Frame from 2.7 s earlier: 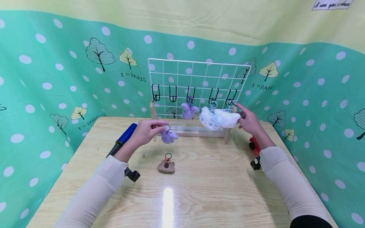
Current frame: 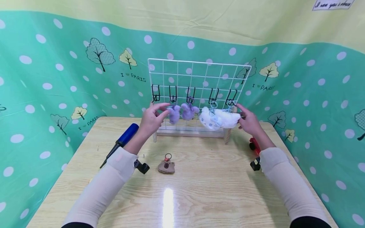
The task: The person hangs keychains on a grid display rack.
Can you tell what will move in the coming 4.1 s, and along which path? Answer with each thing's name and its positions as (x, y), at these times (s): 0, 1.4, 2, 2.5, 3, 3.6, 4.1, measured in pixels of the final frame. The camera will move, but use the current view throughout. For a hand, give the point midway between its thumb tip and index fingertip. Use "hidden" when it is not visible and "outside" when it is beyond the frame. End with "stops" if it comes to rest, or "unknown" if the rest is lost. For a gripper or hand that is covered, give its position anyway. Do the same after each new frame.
left hand: (167, 108) (166, 155) stops

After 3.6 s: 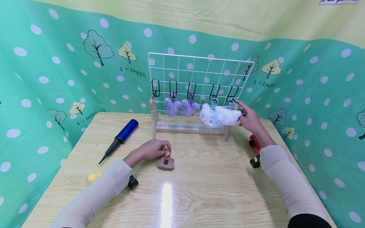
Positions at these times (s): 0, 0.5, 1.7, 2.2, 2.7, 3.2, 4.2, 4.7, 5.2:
brown capybara keychain: (166, 163) (165, 164) (165, 147) (162, 140) (160, 135) (159, 130) (155, 114) (156, 112) (155, 111)
left hand: (165, 153) (165, 151) (160, 139) (157, 133) (155, 126) (154, 120) (149, 103) (150, 99) (149, 97)

